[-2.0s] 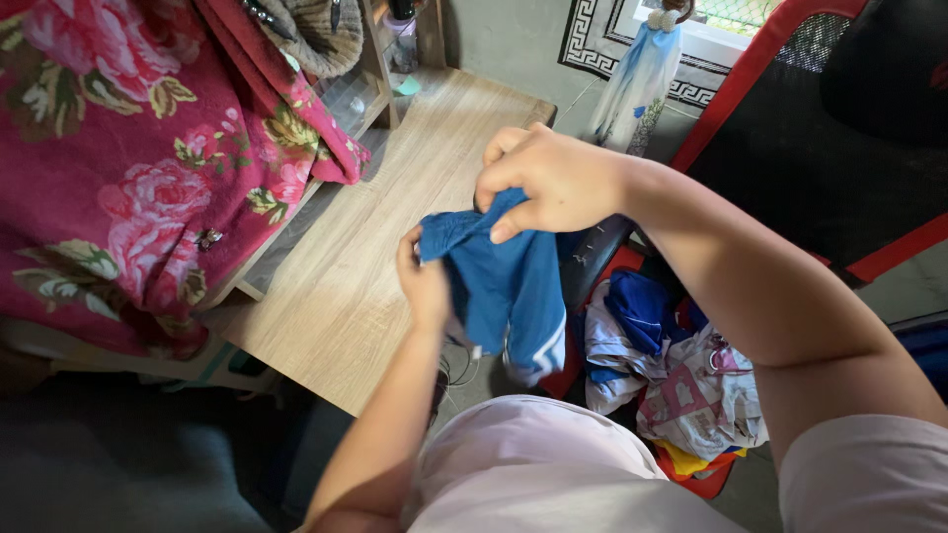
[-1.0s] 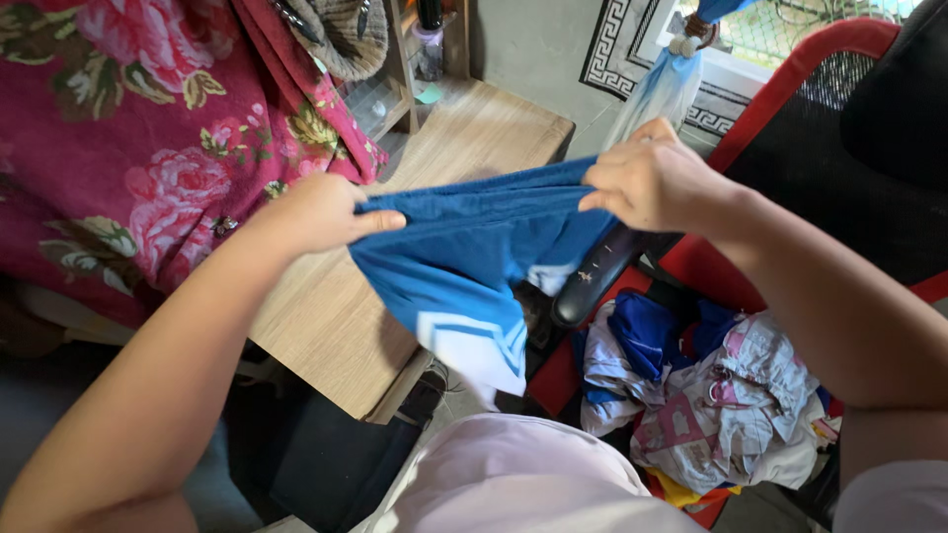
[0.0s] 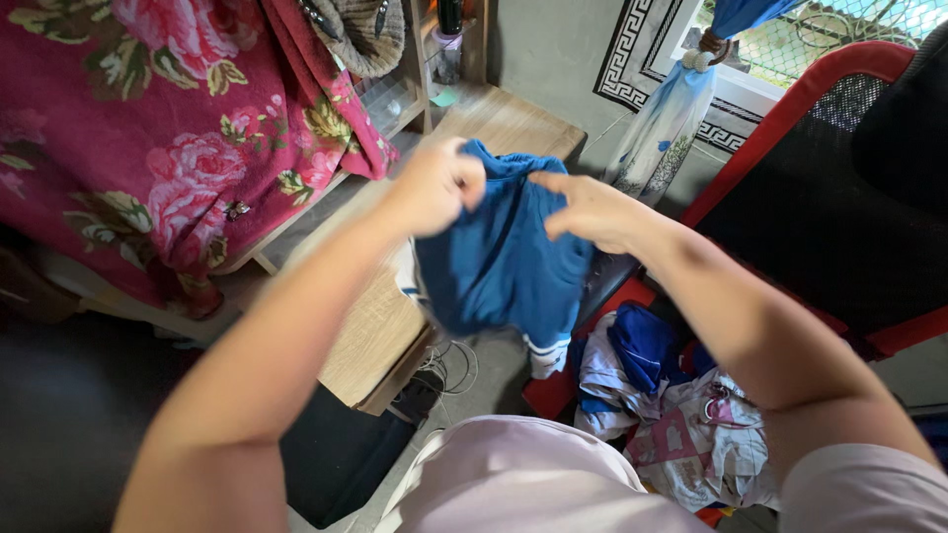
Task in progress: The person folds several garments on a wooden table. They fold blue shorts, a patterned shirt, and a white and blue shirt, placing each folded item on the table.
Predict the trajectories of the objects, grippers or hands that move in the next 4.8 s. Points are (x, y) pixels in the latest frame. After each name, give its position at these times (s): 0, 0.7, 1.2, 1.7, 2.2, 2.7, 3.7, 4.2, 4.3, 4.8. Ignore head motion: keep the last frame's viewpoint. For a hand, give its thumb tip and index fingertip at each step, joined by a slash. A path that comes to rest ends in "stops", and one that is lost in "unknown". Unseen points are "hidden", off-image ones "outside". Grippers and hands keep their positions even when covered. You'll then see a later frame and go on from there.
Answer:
blue shorts with white stripes: (501, 252) (455, 232) (384, 125) (377, 258) (386, 260) (384, 256) (402, 229) (470, 196) (491, 179) (507, 124)
left hand: (472, 189)/(475, 195) (455, 173)/(446, 115) (345, 131)/(352, 113) (342, 268)/(343, 258) (385, 275)/(376, 239) (318, 307)/(345, 292) (377, 229)/(343, 210) (428, 196)/(424, 189) (442, 188)/(431, 173) (458, 191)/(437, 167)
right hand: (549, 234)/(527, 181) (531, 188)/(542, 157) (445, 151)/(446, 109) (378, 345)/(369, 325) (419, 265)/(421, 230) (402, 353)/(377, 310) (432, 258)/(464, 252) (492, 203)/(493, 203) (512, 188)/(514, 189) (520, 137)/(560, 142)

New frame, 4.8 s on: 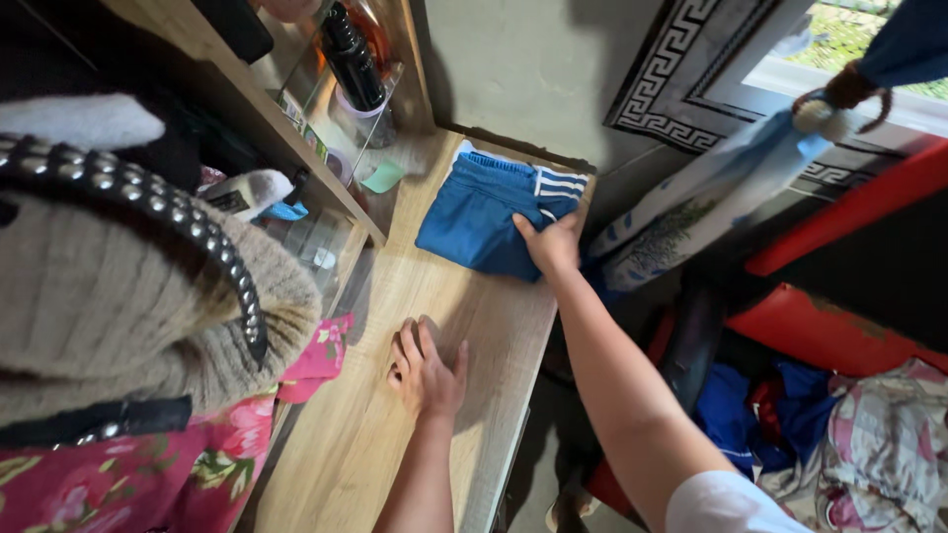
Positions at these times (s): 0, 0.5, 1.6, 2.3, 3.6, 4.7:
pink and white bear-patterned garment: (881, 444) (881, 444) (820, 416) (720, 470) (652, 421) (708, 448)
left hand: (463, 345)/(420, 318) (469, 349)/(425, 320) (747, 514)/(742, 491) outside outside outside
right hand: (517, 215)/(572, 199) (466, 233)/(479, 192) (835, 445)/(838, 434) outside (636, 527)/(621, 528) (748, 468)/(745, 454)

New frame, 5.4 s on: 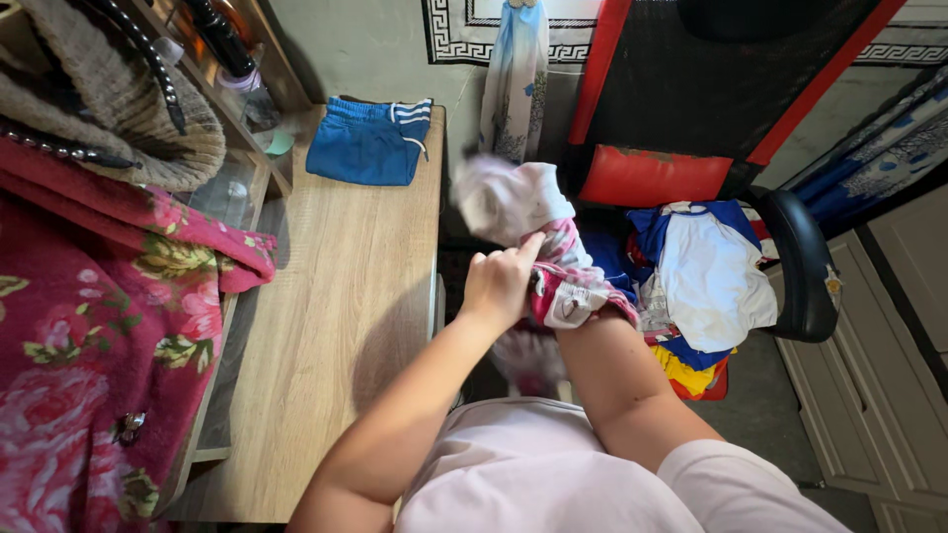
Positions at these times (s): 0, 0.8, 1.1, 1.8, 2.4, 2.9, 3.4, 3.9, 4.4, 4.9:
pink and white bear-patterned garment: (536, 244) (517, 247) (528, 233) (448, 289) (490, 262) (513, 260) (530, 252) (489, 226) (479, 235) (491, 239)
left hand: (519, 268)/(535, 234) (354, 215)/(365, 218) (384, 200)/(397, 210) (446, 277)/(455, 271) (412, 193)/(434, 189) (496, 282)/(480, 213) (521, 313)/(529, 281) (440, 188)/(453, 188) (432, 189)/(450, 183) (501, 202)/(512, 197)
right hand: (502, 190)/(495, 185) (643, 195)/(636, 193) (706, 148)/(728, 139) (431, 210)/(429, 216) (559, 221)/(553, 207) (468, 200)/(458, 193) (485, 191)/(482, 184) (485, 216)/(479, 204) (484, 227)/(476, 217) (458, 254)/(447, 246)

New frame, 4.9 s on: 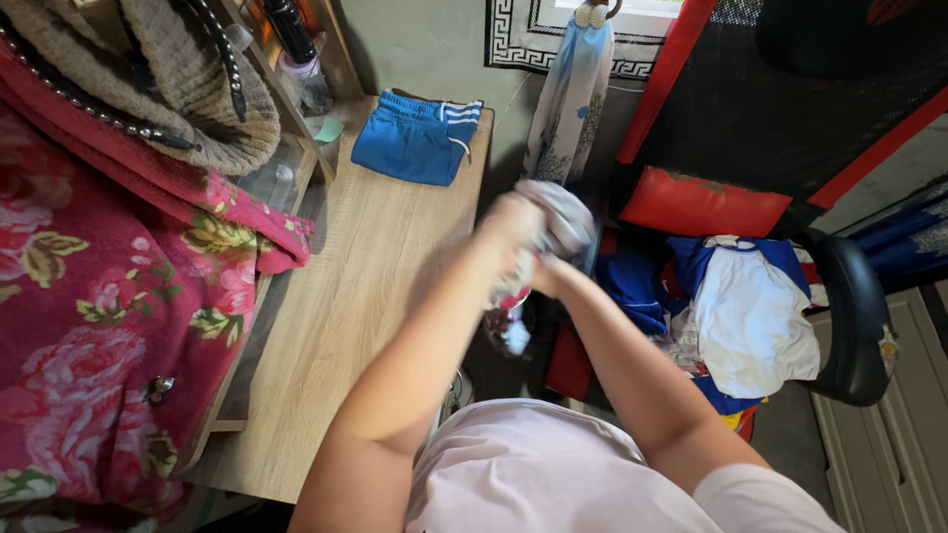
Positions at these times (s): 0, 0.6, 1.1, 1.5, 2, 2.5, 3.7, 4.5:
pink and white bear-patterned garment: (536, 244) (545, 238) (503, 261) (488, 236) (417, 247) (463, 250) (508, 323) (557, 241)
left hand: (553, 210)/(564, 206) (595, 303)/(593, 296) (431, 207)/(444, 193) (257, 225)/(278, 223) (350, 200)/(382, 200) (398, 178)/(472, 201) (528, 258)/(531, 276) (427, 160)/(418, 149)
right hand: (500, 255)/(490, 246) (509, 182)/(498, 180) (527, 207)/(516, 214) (827, 158)/(800, 167) (548, 397)/(538, 386) (513, 379)/(488, 328) (536, 269)/(506, 218) (659, 189)/(656, 183)

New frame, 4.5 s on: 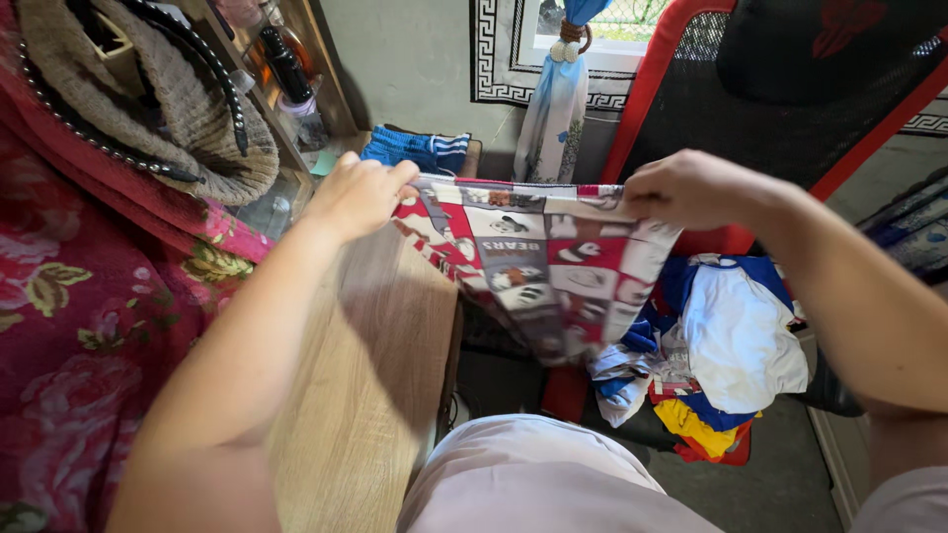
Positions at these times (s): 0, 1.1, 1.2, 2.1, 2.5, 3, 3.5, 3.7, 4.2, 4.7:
pink and white bear-patterned garment: (541, 264) (491, 282) (496, 282) (477, 262) (473, 248) (491, 249) (501, 240) (478, 236) (475, 231) (484, 254)
left hand: (416, 192)/(408, 182) (411, 173)/(430, 180) (419, 192)/(439, 201) (449, 166)/(457, 172) (486, 155)/(484, 161) (447, 165)/(449, 172) (427, 151)/(436, 152) (427, 136)/(443, 131) (410, 163)/(425, 155) (456, 169)/(470, 159)
right hand: (634, 212)/(631, 206) (585, 260)/(512, 249) (562, 272)/(514, 241) (533, 268)/(523, 223) (462, 257)/(497, 228) (527, 227)/(538, 202) (571, 229)/(522, 200) (536, 233)/(513, 185) (523, 218)/(532, 208) (508, 265)/(512, 245)

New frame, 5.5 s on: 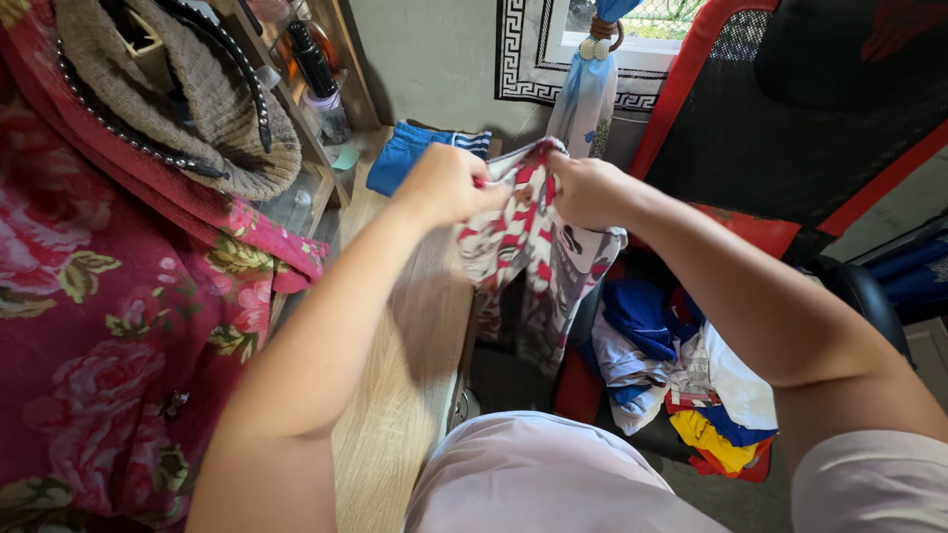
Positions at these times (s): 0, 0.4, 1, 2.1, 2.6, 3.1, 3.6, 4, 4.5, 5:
pink and white bear-patterned garment: (530, 240) (538, 243) (521, 227) (364, 248) (328, 288) (320, 281) (290, 380) (277, 385) (317, 374) (357, 315)
left hand: (500, 196)/(481, 194) (522, 199)/(509, 183) (532, 227)/(527, 169) (230, 197)/(296, 160) (162, 262)/(226, 209) (144, 279)/(201, 223) (123, 390)/(90, 335) (79, 437)/(80, 388) (168, 406)/(143, 357) (220, 303)/(223, 279)
right hand: (555, 196)/(556, 166) (551, 179)/(560, 140) (527, 152)/(526, 149) (462, 333)/(455, 308) (480, 277)/(469, 274) (439, 327)/(436, 340) (413, 327)/(399, 367) (382, 326)/(345, 343) (394, 315)/(379, 299) (474, 286)/(454, 267)

